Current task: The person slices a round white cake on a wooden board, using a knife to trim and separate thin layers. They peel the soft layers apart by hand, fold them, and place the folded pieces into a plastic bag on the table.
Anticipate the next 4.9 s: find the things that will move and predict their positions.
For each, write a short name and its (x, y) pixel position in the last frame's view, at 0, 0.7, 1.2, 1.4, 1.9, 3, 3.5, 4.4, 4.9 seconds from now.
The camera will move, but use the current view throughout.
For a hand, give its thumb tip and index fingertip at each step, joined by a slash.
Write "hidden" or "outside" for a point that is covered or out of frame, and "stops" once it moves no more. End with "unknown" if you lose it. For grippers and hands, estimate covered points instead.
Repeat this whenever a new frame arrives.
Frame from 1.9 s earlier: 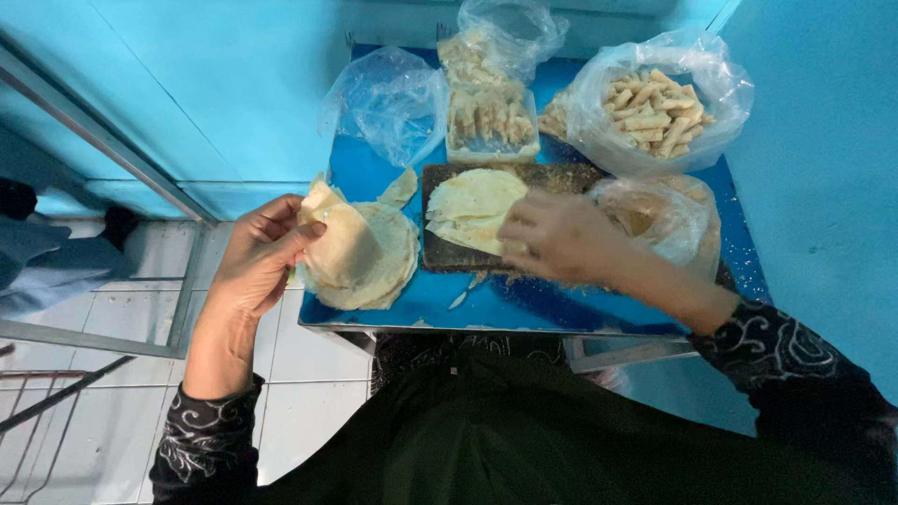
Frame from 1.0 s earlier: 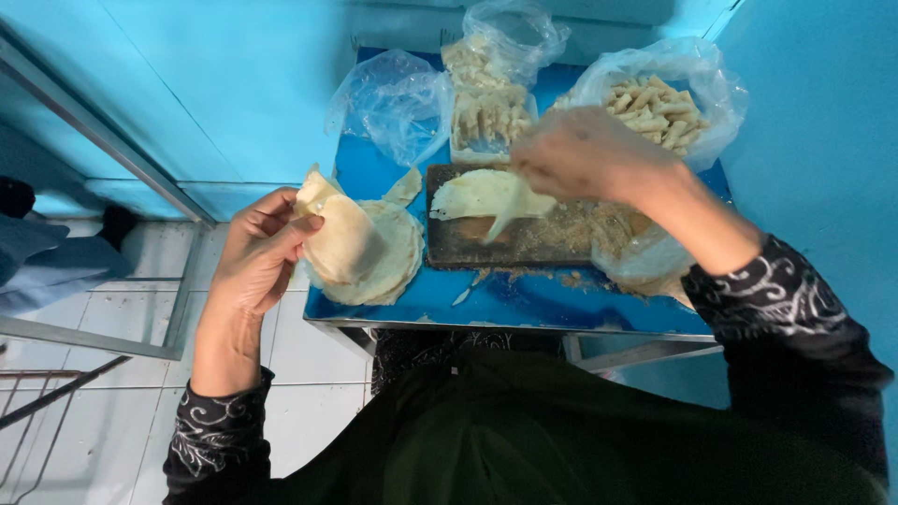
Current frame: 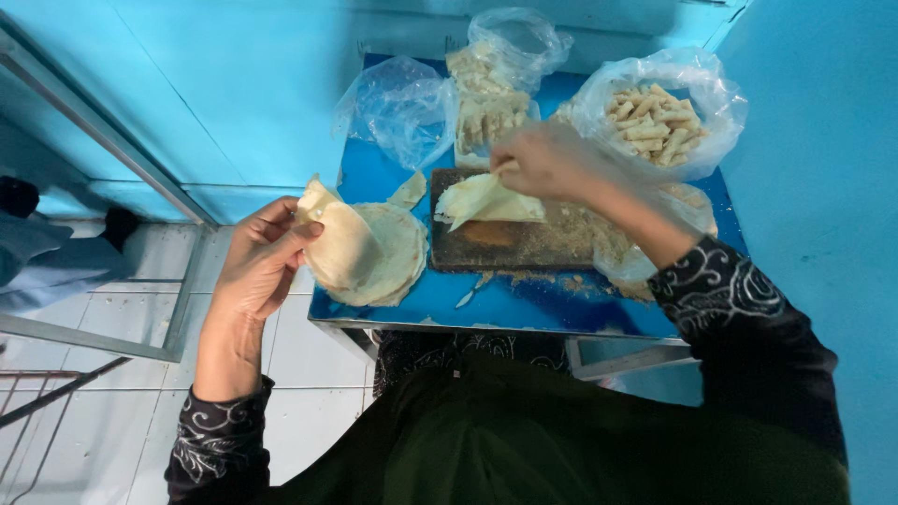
half-round white sheet: (337, 236) (328, 236) (331, 242) (333, 245) (332, 244) (330, 248) (331, 248) (338, 233) (388, 200)
torn white sheet piece: (474, 198) (480, 207) (494, 205) (494, 205) (498, 215) (497, 219) (492, 195) (495, 83) (502, 88)
left hand: (315, 228)/(319, 212) (311, 228)/(313, 212) (312, 234)/(311, 217) (309, 237)/(311, 219) (310, 237)/(312, 219) (309, 239)/(311, 222) (310, 240)/(313, 223) (320, 224)/(317, 216) (372, 191)/(373, 177)
right hand: (506, 174)/(505, 174) (529, 203)/(514, 199) (527, 202)/(514, 193) (529, 212)/(525, 197) (514, 203)/(511, 191) (514, 216)/(517, 202) (530, 162)/(533, 166) (506, 108)/(507, 110) (522, 219)/(511, 185)

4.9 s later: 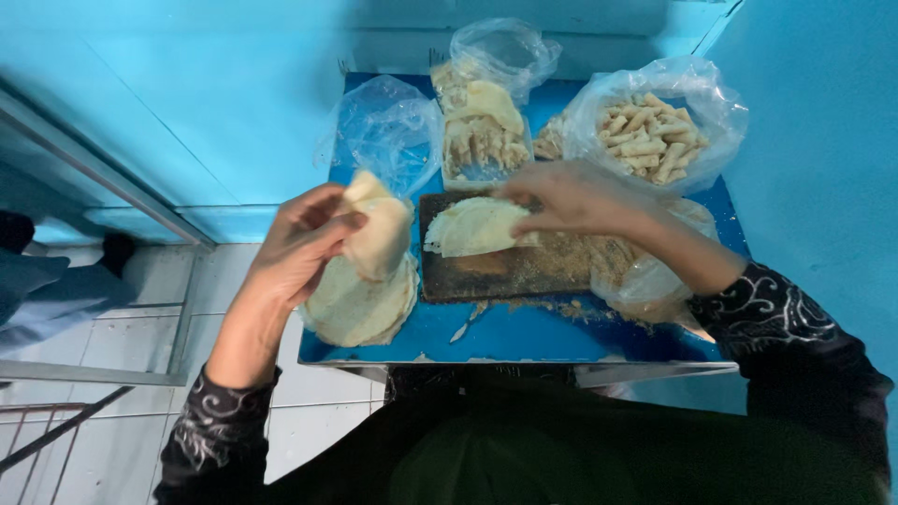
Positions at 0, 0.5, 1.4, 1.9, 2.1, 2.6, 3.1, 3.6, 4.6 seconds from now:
stack of half-round white sheets: (480, 227) (480, 227) (486, 219) (483, 221) (487, 215) (490, 214) (481, 218) (494, 215) (478, 216)
half-round white sheet: (376, 227) (462, 190) hidden hidden hidden hidden hidden hidden hidden
left hand: (359, 220)/(360, 204) (406, 185)/(415, 142) (450, 228)/(451, 222) (446, 241)/(448, 227) (477, 243)/(457, 223) (455, 215)/(452, 211) (434, 232)/(448, 215) (483, 225)/(470, 214) (443, 242)/(443, 231)
right hand: (518, 236)/(505, 200) (486, 199)/(480, 185) (523, 215)/(514, 207) (517, 241)/(518, 220) (510, 216)/(515, 205) (521, 211)/(515, 204) (522, 229)/(517, 220) (518, 207)/(513, 199) (528, 230)/(511, 219)

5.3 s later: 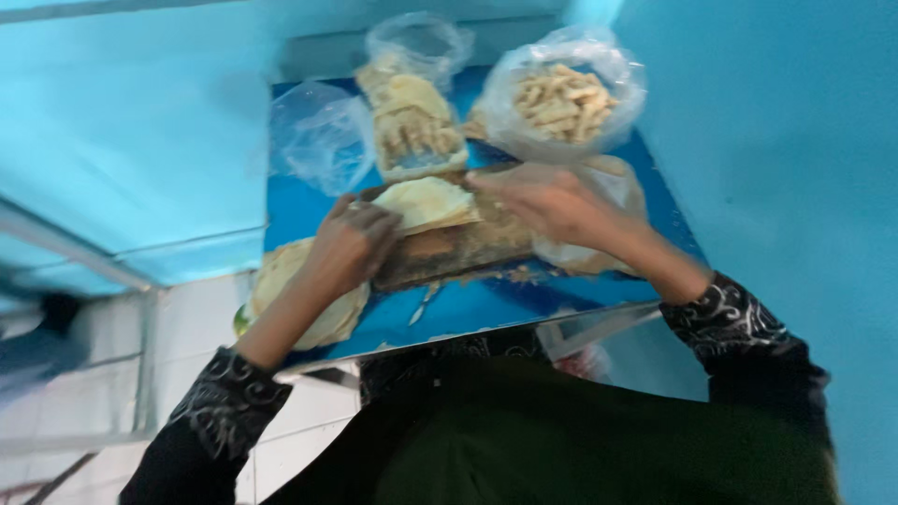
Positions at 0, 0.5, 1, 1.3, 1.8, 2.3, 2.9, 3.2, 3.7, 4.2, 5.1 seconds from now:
wooden-handled knife: hidden (660, 250) (680, 219) (697, 212) (700, 210) (696, 222) (689, 224) (669, 221) (548, 222) (527, 231) (522, 238)
stack of half-round white sheets: (427, 205) (420, 207) (420, 201) (418, 199) (417, 196) (415, 197) (420, 172) (445, 136) (421, 224) (441, 220) (425, 233)
left hand: (392, 234)/(394, 223) (383, 203)/(371, 194) (399, 205)/(371, 199) (406, 209)/(377, 188) (405, 200)/(377, 186) (403, 203)/(385, 186) (434, 160)/(411, 125) (457, 126)/(423, 85) (410, 229)/(379, 209) (434, 240)/(424, 239) (387, 238)/(383, 225)
right hand: (506, 211)/(476, 176) (656, 266)/(669, 230) (712, 259)/(701, 229) (731, 260)/(715, 228) (732, 259)/(715, 226) (720, 276)/(695, 237) (713, 277)/(688, 239) (697, 272)/(670, 235) (581, 264)/(576, 231) (557, 271)/(553, 234) (547, 265)/(548, 233)

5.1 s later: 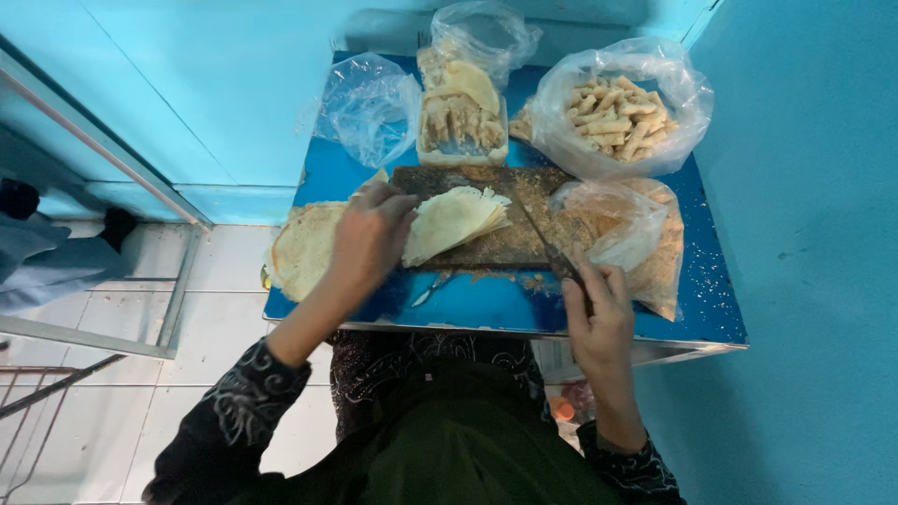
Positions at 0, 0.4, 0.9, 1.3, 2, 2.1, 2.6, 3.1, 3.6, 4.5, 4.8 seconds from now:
wooden-handled knife: (547, 247) (509, 253) (500, 254) (473, 253) (465, 244) (466, 241) (457, 234) (458, 231) (457, 236) (569, 350) (749, 319)
left hand: (414, 219)/(412, 205) (427, 253)/(425, 243) (433, 254)/(415, 250) (427, 251)/(414, 246) (433, 253)/(468, 209) (429, 256)/(465, 214) (426, 256)/(464, 212) (424, 249)/(468, 206) (429, 245)/(468, 205) (431, 241)/(458, 174) (430, 238)/(406, 211)
right hand: (567, 280)/(574, 248) (543, 284)/(547, 253) (537, 287)/(536, 248) (506, 296)/(504, 256) (494, 307)/(500, 262) (497, 308)/(498, 264) (497, 302)/(487, 259) (491, 288)/(479, 242) (493, 290)/(481, 243) (617, 364)/(607, 319) (739, 339)/(746, 315)

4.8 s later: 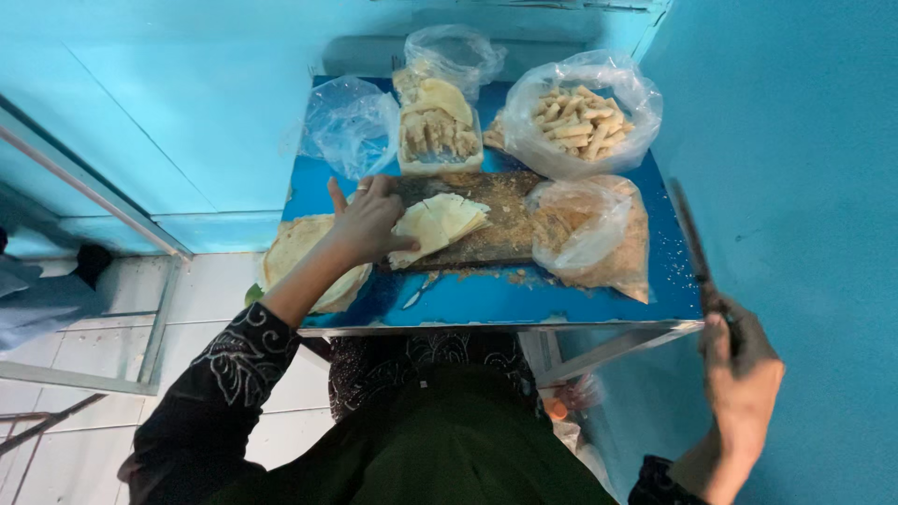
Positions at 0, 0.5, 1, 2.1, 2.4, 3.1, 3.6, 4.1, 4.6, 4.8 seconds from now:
wooden-handled knife: (704, 281) (679, 244) (671, 248) (659, 267) stops
stack of round white sheets: (317, 261) (317, 261) (317, 261) (317, 261) (317, 261) (321, 266) (281, 256) (468, 200) (376, 235) (356, 231)
stack of half-round white sheets: (438, 226) (439, 226) (453, 225) (352, 99) (377, 146) (367, 146) stops
left hand: (414, 250)/(390, 225) (413, 248)/(411, 217) (448, 230)/(452, 200) (365, 94)/(340, 86) (395, 146)/(367, 137) (328, 291)/(295, 244) (290, 232)/(275, 205) (351, 226)/(345, 201) (365, 221)/(386, 215) (348, 213)/(382, 212)
right hand: (712, 322)/(715, 299) (669, 268)/(680, 254) (662, 273)/(688, 243) (694, 285)/(714, 262) (679, 282)/(697, 260) (597, 259)/(603, 252) (340, 296)/(310, 255) (506, 185)/(505, 161) (437, 245)/(445, 185) (418, 273)/(407, 253)

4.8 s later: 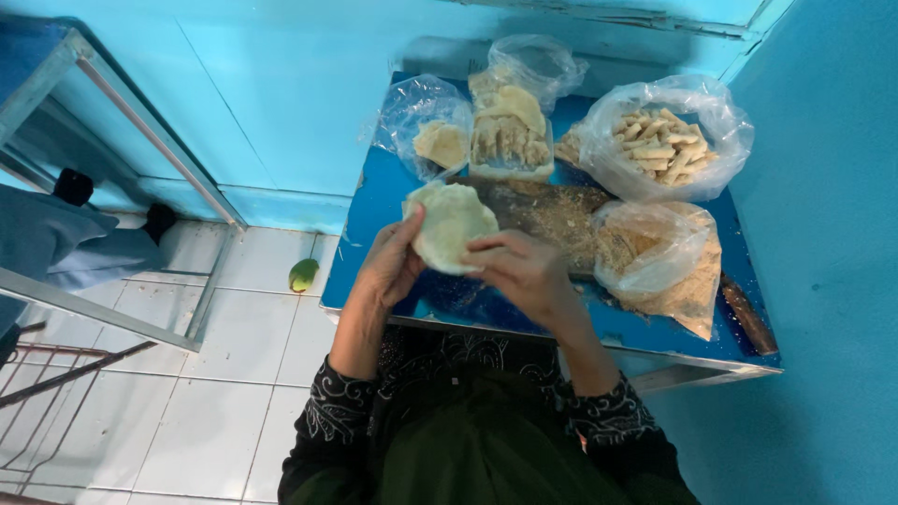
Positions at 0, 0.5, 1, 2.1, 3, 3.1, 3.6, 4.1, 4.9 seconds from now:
stack of round white sheets: (452, 227) (479, 220) (470, 216) (495, 241) (379, 246) (384, 247) (440, 239) (458, 235) (435, 254)
thin round white sheet: hidden hidden hidden (505, 217) (497, 195) (487, 220) (495, 218) stops
left hand: (411, 207)/(442, 210) (489, 257)/(477, 228) (488, 266)/(469, 230) (475, 237)/(473, 226) (323, 238)/(343, 225) (331, 241)/(352, 228) (404, 263)/(427, 242) (449, 267)/(445, 241) (397, 258)/(405, 262)
right hand: (475, 273)/(467, 253) (493, 243)/(487, 242) (487, 262)/(482, 251) (514, 233)/(508, 209) (498, 223)/(497, 214) (490, 255)/(480, 228) (446, 269)/(454, 243) (471, 260)/(466, 252) (499, 236)/(484, 226)

